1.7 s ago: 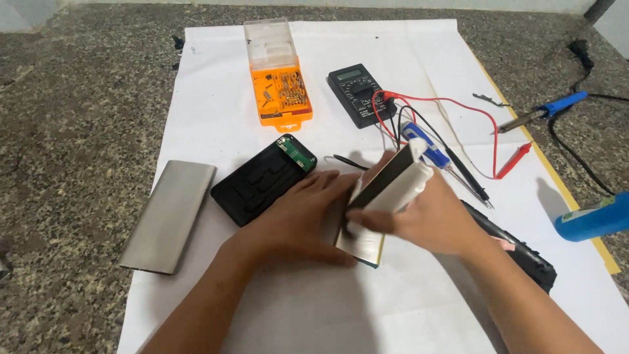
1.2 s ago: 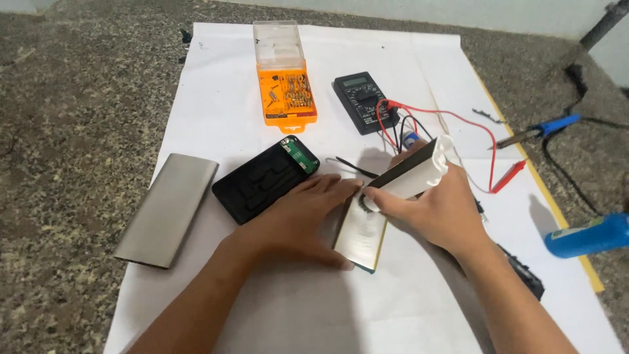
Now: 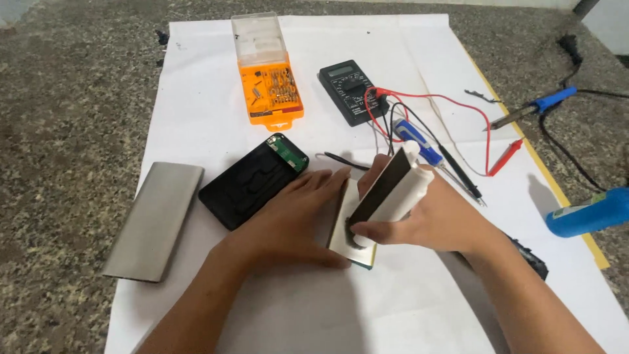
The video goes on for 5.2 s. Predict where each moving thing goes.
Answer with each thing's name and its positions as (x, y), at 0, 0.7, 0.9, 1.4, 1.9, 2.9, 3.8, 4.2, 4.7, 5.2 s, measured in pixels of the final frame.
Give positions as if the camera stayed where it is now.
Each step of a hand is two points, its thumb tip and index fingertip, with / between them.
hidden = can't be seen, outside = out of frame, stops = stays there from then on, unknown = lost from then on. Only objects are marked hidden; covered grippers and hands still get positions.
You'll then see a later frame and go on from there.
white cleaning brush with black side strip: (390, 194) (391, 181) (393, 181) (399, 174) (386, 195) (394, 186) (390, 206) (387, 210) (391, 213) (397, 180)
right hand: (358, 232)/(365, 202) (359, 216)/(376, 188) (359, 215)/(362, 178) (366, 211)/(385, 192) (355, 240)/(365, 203) (362, 227)/(368, 192) (363, 249)/(366, 226) (360, 257)/(368, 233) (367, 256)/(366, 228) (365, 220)/(367, 186)

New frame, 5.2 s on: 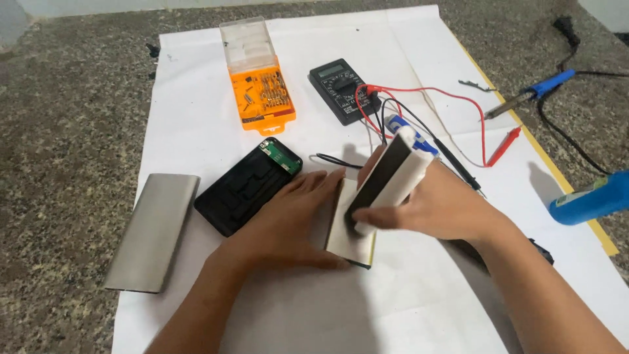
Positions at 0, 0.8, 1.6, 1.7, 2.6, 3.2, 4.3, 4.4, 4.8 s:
white cleaning brush with black side strip: (391, 179) (406, 156) (410, 154) (405, 166) (390, 159) (379, 169) (397, 176) (405, 167) (429, 159)
right hand: (361, 221)/(361, 187) (370, 188)/(372, 185) (382, 182)/(375, 156) (375, 198)/(367, 170) (350, 183)/(367, 187) (342, 202)/(361, 179) (365, 212)/(369, 186) (380, 196)/(389, 178) (404, 173)/(441, 154)

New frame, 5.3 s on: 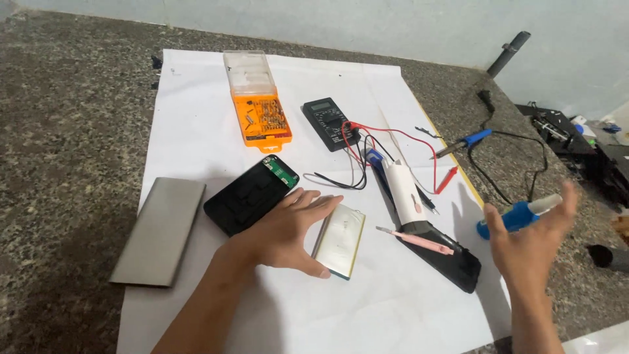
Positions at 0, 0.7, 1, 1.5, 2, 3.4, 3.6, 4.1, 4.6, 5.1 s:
blue spray bottle: (515, 217) (382, 231) (385, 231) (388, 227) (398, 214) (386, 237) (389, 229) (495, 181) (482, 206) (482, 206)
left hand: (325, 280)/(338, 197) (312, 280)/(325, 191) (313, 275)/(321, 190) (315, 276)/(323, 191) (313, 277)/(321, 192) (313, 274)/(321, 189) (314, 274)/(320, 190) (313, 274)/(324, 189) (310, 276)/(322, 190) (314, 271)/(324, 189)
right hand: (489, 209)/(565, 185) (371, 241)/(368, 207) (371, 240)/(368, 210) (369, 233)/(368, 206) (380, 217)/(381, 191) (367, 242)/(360, 219) (371, 233)/(365, 207) (473, 171)/(511, 157) (481, 167)/(534, 156) (455, 171)/(475, 160)

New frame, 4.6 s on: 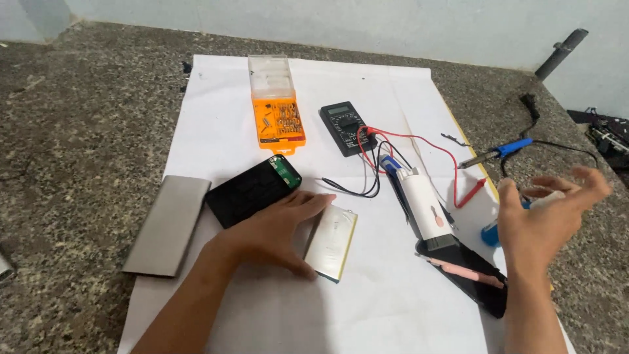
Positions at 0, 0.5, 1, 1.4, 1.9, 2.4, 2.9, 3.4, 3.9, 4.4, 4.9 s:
white cleaning brush with black side strip: (425, 206) (425, 206) (427, 192) (354, 221) (339, 244) (351, 215) (356, 242) (374, 224) (377, 236) (385, 228) (393, 237)
left hand: (310, 281)/(331, 195) (314, 277)/(334, 194) (319, 281)/(339, 198) (322, 285)/(351, 201) (319, 284)/(342, 196) (321, 285)/(345, 191) (320, 285)/(345, 193) (320, 285)/(344, 195) stops
right hand: (510, 181)/(572, 172) (476, 184)/(500, 173) (414, 194)/(427, 185) (340, 243)/(352, 208) (330, 271)/(337, 230) (333, 237)/(348, 205) (338, 266)/(342, 234) (353, 249)/(364, 213) (362, 265)/(364, 228) (368, 256)/(372, 220) (373, 269)/(372, 241)

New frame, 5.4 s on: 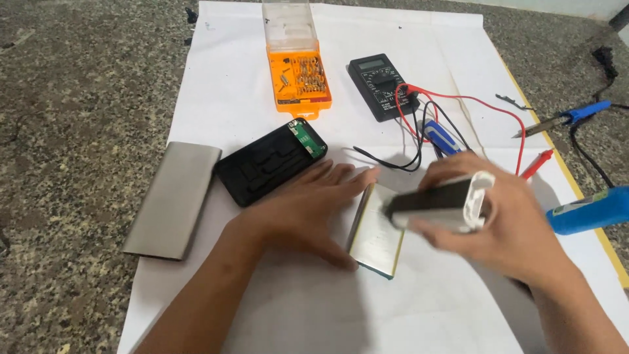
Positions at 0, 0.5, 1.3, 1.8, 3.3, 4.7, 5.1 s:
white cleaning brush with black side strip: (440, 205) (425, 200) (413, 199) (415, 195) (443, 192) (460, 214) (455, 225)
right hand: (412, 233)/(423, 188) (396, 221)/(408, 183) (389, 225)/(394, 189) (387, 213)/(403, 173) (418, 217)/(424, 187) (437, 244)/(440, 204) (429, 253)/(429, 222)

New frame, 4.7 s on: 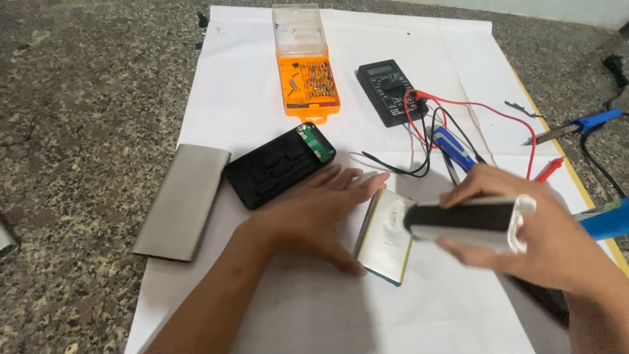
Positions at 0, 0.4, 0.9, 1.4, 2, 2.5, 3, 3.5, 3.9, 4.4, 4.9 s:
white cleaning brush with black side strip: (468, 221) (463, 232) (464, 208) (439, 181) (416, 191) (411, 212) (425, 199) (422, 217) (436, 205) (440, 205) (438, 219)
right hand: (444, 251)/(448, 210) (436, 259)/(437, 229) (448, 239)/(446, 202) (410, 209)/(421, 172) (390, 213)/(403, 175) (390, 244)/(400, 223) (396, 220)/(413, 186) (398, 247)/(403, 222) (410, 234)/(419, 203) (407, 232)/(426, 199) (406, 248)/(418, 220)

